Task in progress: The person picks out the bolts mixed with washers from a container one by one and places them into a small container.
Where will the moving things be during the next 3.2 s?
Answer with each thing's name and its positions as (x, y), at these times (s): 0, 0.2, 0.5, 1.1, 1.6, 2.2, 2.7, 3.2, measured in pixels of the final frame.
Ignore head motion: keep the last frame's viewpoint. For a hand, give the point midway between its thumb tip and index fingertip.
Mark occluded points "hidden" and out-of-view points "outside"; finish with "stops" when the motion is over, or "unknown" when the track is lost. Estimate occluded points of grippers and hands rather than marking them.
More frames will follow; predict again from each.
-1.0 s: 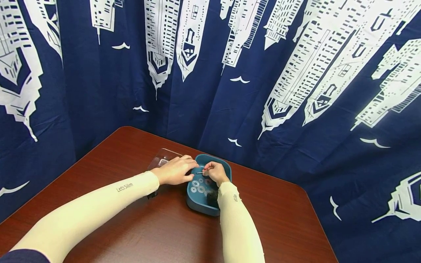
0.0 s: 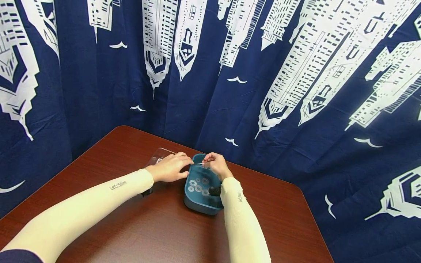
small silver bolt: (199, 164) (200, 162) (198, 160) (194, 156) (188, 156) (181, 154) (178, 155) (175, 155)
left hand: (196, 169) (193, 167) (188, 165) (177, 162) (170, 160) (163, 159) (160, 160) (158, 161)
right hand: (208, 163) (208, 161) (207, 159) (202, 156) (197, 155) (190, 154) (187, 154) (184, 154)

